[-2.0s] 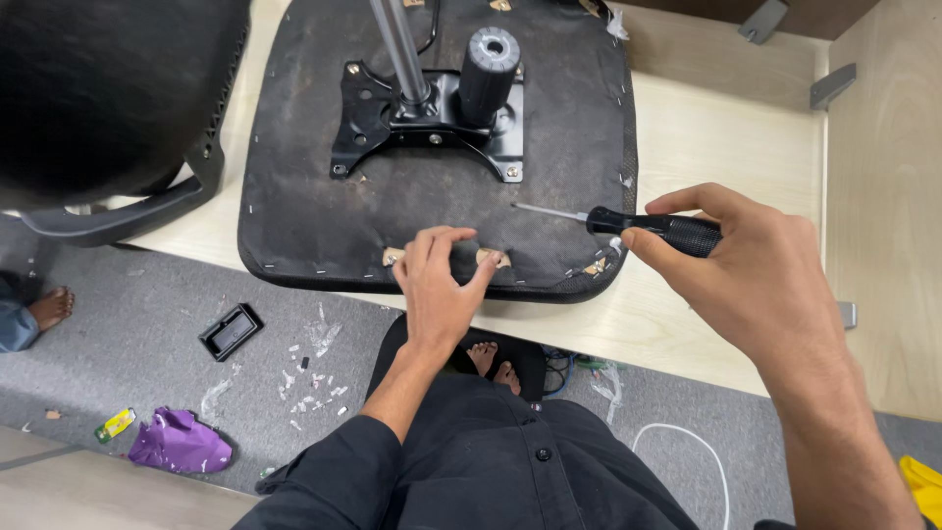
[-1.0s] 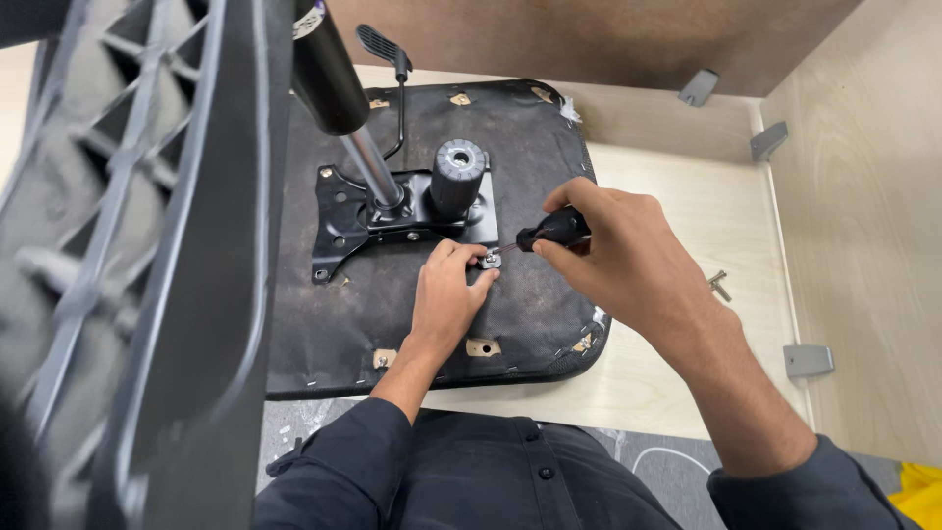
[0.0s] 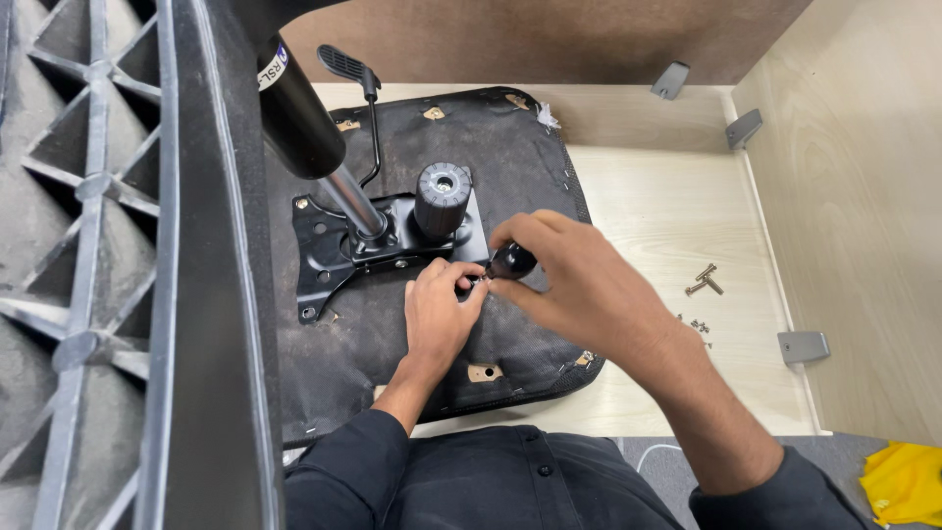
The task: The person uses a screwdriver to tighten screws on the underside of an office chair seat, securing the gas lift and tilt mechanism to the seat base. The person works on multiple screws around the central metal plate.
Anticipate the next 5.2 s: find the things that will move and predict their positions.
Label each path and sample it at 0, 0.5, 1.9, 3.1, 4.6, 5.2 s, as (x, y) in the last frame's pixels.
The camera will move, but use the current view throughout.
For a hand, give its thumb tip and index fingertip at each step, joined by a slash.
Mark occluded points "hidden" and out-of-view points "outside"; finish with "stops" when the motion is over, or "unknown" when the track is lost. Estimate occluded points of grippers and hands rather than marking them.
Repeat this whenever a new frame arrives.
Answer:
black-handled screwdriver: (508, 264) (500, 247) (332, 336) (521, 252) (494, 220) (500, 221)
right hand: (495, 290)/(501, 254) (481, 273)/(466, 195) (355, 343)/(191, 402) (522, 266)/(529, 226) (491, 234)/(479, 194) (497, 240)/(485, 190)

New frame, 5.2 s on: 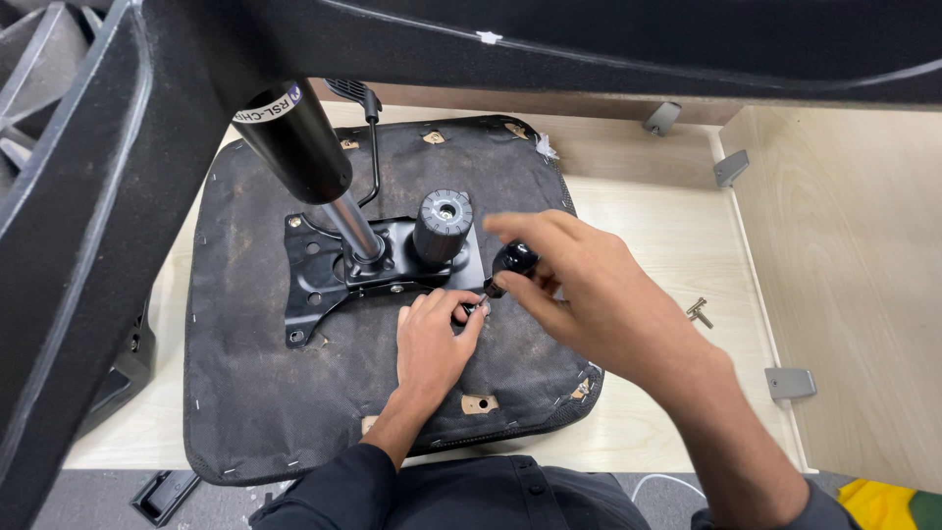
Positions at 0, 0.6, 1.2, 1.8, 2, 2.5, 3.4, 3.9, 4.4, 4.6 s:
black-handled screwdriver: (508, 268) (510, 268) (509, 272) (502, 287) (501, 278) (508, 274) (521, 279) (510, 278) stops
right hand: (504, 288)/(494, 236) (504, 285)/(499, 243) (493, 293)/(490, 239) (502, 311)/(490, 270) (510, 289)/(501, 259) (515, 283)/(508, 254) (505, 309)/(502, 246) (496, 308)/(485, 256) (502, 303)/(502, 238) (516, 295)/(507, 250)

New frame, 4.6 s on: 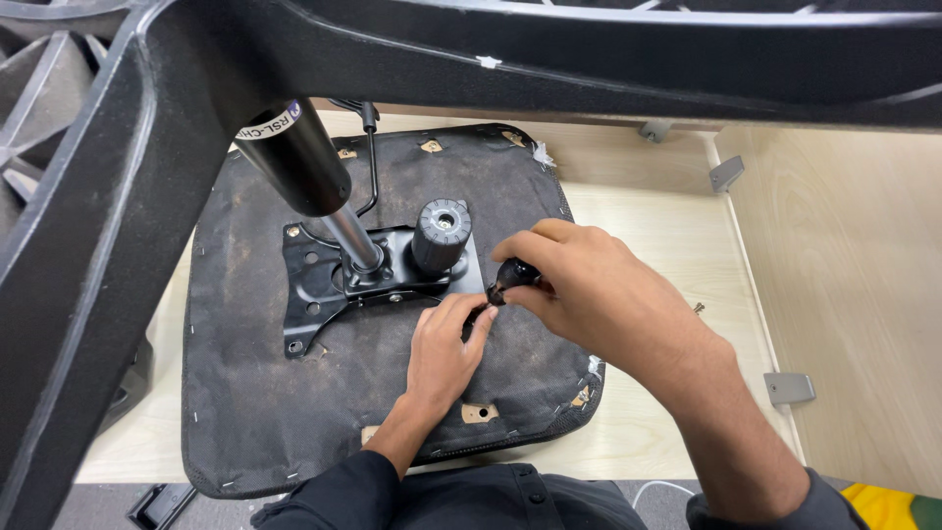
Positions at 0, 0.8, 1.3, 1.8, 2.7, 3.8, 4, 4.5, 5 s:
black-handled screwdriver: (509, 280) (518, 274) (514, 282) (505, 290) (504, 282) (507, 287) (501, 288) (501, 287) (495, 293)
right hand: (512, 302)/(502, 258) (516, 290)/(523, 244) (513, 301)/(530, 268) (514, 304)/(529, 280) (500, 298)/(531, 281) (531, 299)/(519, 264) (510, 296)/(527, 270) (509, 292)/(533, 266) (506, 304)/(512, 275)

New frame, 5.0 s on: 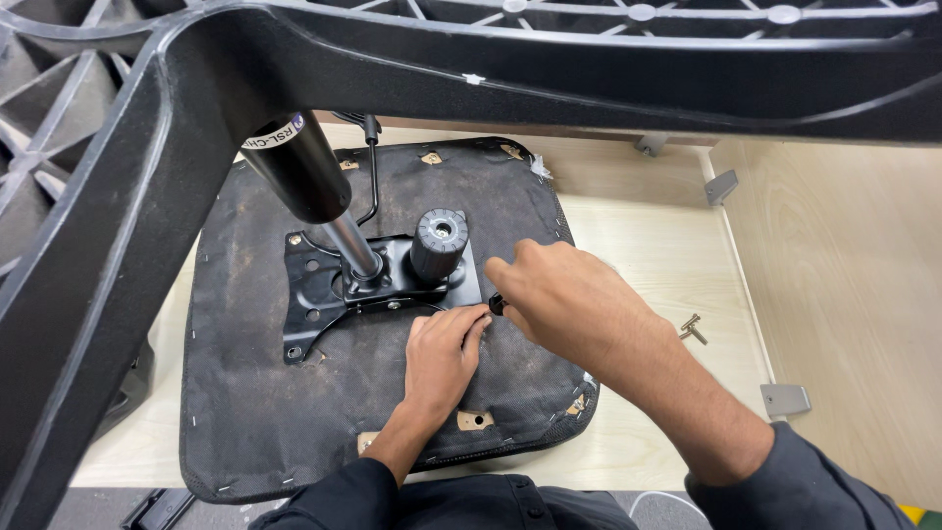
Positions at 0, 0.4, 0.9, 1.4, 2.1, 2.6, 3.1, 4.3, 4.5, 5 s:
black-handled screwdriver: (497, 303) (503, 303) (498, 306) (506, 305) (545, 338) (551, 285) (513, 316) (663, 400) (693, 381) (696, 349)
long metal bolt: (689, 321) (689, 321) (689, 321) (689, 321) (689, 321) (689, 321) (689, 321) (689, 321) (689, 321) (704, 338)
left hand: (485, 322)/(484, 310) (487, 324)/(486, 311) (485, 324)/(484, 312) (486, 324)/(486, 312) (494, 344)/(491, 330) (446, 376)/(412, 346) (388, 464)/(317, 466) (584, 434)/(576, 415) (648, 396)/(642, 376) (656, 386)/(654, 368)
right hand: (509, 314)/(515, 285) (506, 297)/(527, 284) (521, 311)/(526, 297) (515, 303)/(530, 290) (585, 367)/(574, 330) (562, 296)/(558, 319) (496, 329)/(511, 352) (644, 421)/(660, 434) (672, 399)/(681, 405) (697, 367)/(698, 361)

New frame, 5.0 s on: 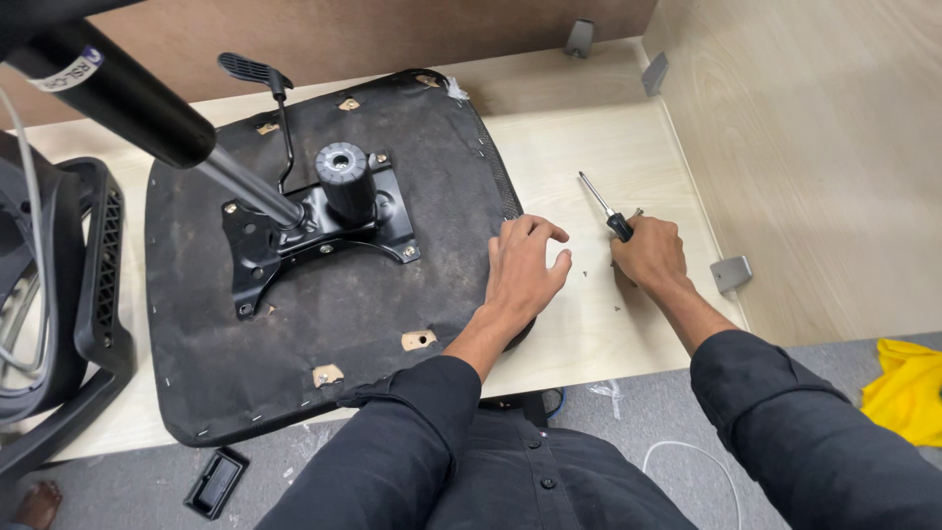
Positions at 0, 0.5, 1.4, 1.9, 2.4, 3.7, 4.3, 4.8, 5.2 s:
black-handled screwdriver: (618, 224) (483, 238) (402, 308) (400, 313) (407, 314) (597, 212) (504, 188) (510, 210) (512, 237)
long metal bolt: (637, 216) (475, 256) (391, 341) (378, 353) (375, 357) hidden (432, 298) stops
left hand: (565, 258)/(563, 242) (478, 283)/(470, 249) (407, 345)/(390, 330) (406, 351)/(387, 335) (401, 339)/(392, 338) (536, 283)/(522, 248) (528, 299)/(473, 247) (519, 325)/(474, 267) (506, 351)/(466, 290)
right hand: (620, 240)/(624, 235) (472, 260)/(476, 264) (406, 328)/(410, 322) (401, 332)/(408, 322) (404, 334)/(415, 327) (594, 228)/(603, 237) (477, 215)/(501, 188) (483, 234)/(512, 220) (483, 258)/(513, 246)

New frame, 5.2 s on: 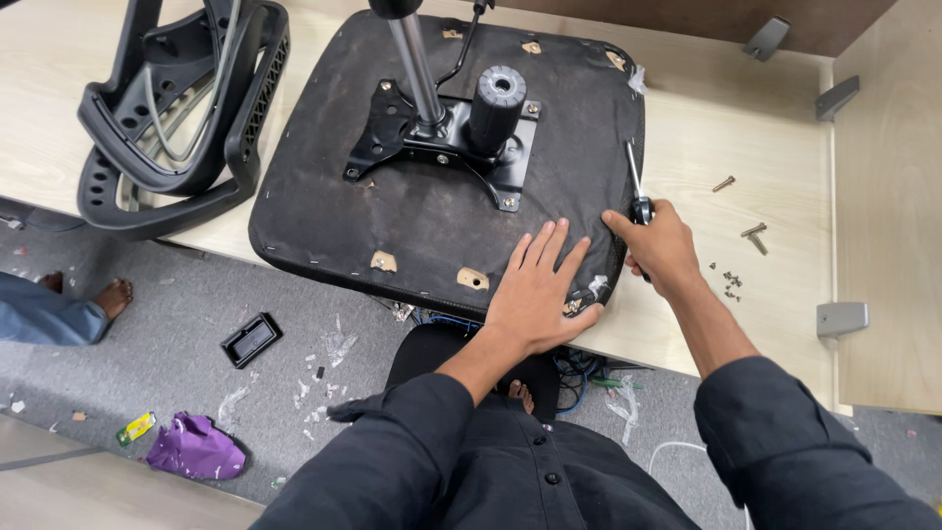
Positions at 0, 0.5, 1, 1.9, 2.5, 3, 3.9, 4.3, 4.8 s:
black-handled screwdriver: (642, 208) (593, 158) (532, 95) (511, 135) (503, 145) (518, 156) (520, 190) (527, 197) (580, 197)
black office chair seat with gas lift and base: (446, 159) (449, 165) (449, 164) (450, 160) (449, 157) (455, 163) (477, 180) (480, 174) (474, 153)
left hand: (595, 310)/(579, 239) (500, 265)/(408, 242) (479, 262)/(372, 261) (433, 257)/(341, 225) (445, 230)/(396, 201) (460, 222)/(444, 205) (426, 220)/(434, 200) (420, 206)/(431, 187) (535, 204)/(527, 186)
right hand: (605, 217)/(635, 218) (583, 175)/(592, 179) (518, 122)/(516, 96) (513, 152)/(511, 125) (498, 166)/(503, 138) (510, 193)/(518, 140) (516, 221)/(534, 180) (526, 218)/(533, 204) (573, 224)/(584, 217)

